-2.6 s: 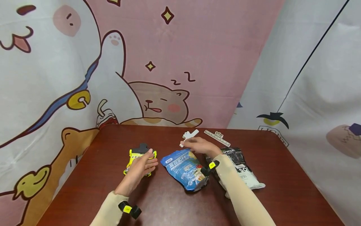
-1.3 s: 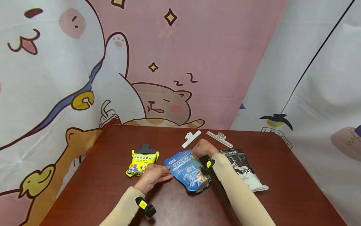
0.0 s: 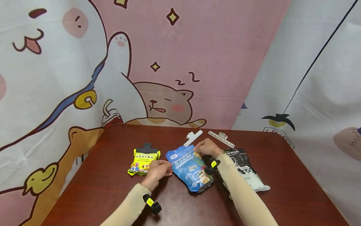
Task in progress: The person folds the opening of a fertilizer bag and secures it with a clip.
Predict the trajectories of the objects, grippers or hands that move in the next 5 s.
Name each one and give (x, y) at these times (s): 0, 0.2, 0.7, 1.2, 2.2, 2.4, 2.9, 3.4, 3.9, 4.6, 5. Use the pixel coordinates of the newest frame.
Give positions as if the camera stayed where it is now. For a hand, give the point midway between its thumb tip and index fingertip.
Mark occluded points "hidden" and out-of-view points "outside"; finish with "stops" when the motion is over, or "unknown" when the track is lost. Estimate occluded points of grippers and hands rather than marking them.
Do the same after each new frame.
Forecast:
blue fertilizer bag: (190, 169) (191, 168) (191, 166) (192, 164) (192, 154) (192, 153) (192, 154) (192, 155) (192, 156) (192, 159) (193, 160)
left hand: (175, 165) (176, 164) (177, 158) (179, 152) (179, 141) (179, 141) (179, 141) (180, 137) (183, 143) (183, 145) (183, 146)
right hand: (198, 150) (199, 150) (204, 147) (209, 145) (213, 142) (214, 142) (214, 142) (212, 139) (210, 143) stops

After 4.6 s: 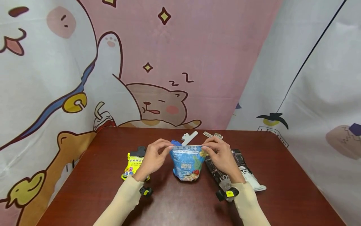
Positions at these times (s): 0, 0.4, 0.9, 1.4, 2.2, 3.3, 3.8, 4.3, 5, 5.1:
left hand: (178, 148) (178, 148) (185, 149) (193, 151) (191, 151) (183, 152) (179, 151) stops
right hand: (205, 147) (204, 146) (198, 149) (193, 150) (193, 149) (198, 150) (202, 149) (202, 150) (205, 150) (205, 150)

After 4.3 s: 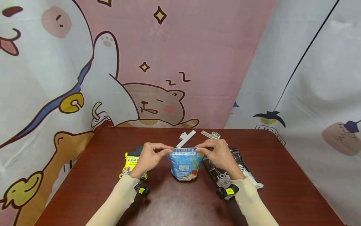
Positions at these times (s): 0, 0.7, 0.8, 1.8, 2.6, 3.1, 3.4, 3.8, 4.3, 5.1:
right hand: (199, 149) (202, 149) (202, 149) (202, 140) (199, 140) (193, 139) (191, 138) (188, 137) (186, 139) (189, 138)

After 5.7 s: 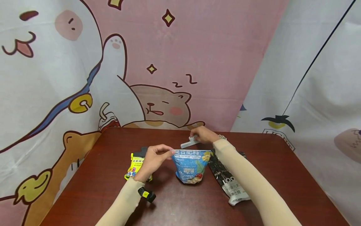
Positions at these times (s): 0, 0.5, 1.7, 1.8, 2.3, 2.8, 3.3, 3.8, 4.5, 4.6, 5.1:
white bag clip: (191, 143) (191, 142) (193, 143) (194, 143) (200, 140) (204, 137) (205, 136) (206, 136) (203, 143) (202, 144) (196, 148)
right hand: (197, 139) (197, 141) (198, 140) (198, 140) (204, 136) (210, 133) (212, 132) (213, 132) (211, 138) (210, 140) (204, 144)

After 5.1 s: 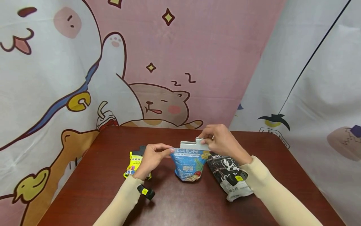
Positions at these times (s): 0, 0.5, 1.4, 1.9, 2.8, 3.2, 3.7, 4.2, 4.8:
white bag clip: (196, 146) (191, 148) (186, 149) (186, 150) (188, 150) stops
right hand: (204, 142) (198, 145) (192, 145) (191, 146) (192, 142) (204, 138) (210, 148) (210, 149) (210, 153)

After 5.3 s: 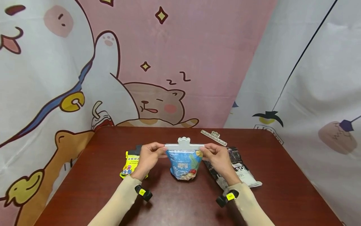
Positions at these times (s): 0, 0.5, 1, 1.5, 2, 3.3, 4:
blue fertilizer bag: (184, 163) (180, 164) (177, 165) (174, 166) stops
white bag clip: (184, 145) (180, 144) (177, 145) (175, 147) (175, 149) (178, 151) (178, 151)
left hand: (171, 148) (167, 147) (165, 147) (164, 151) (164, 152) (171, 144) (189, 140)
right hand: (204, 149) (199, 145) (195, 147) (192, 150) (192, 151) (194, 146) (218, 139)

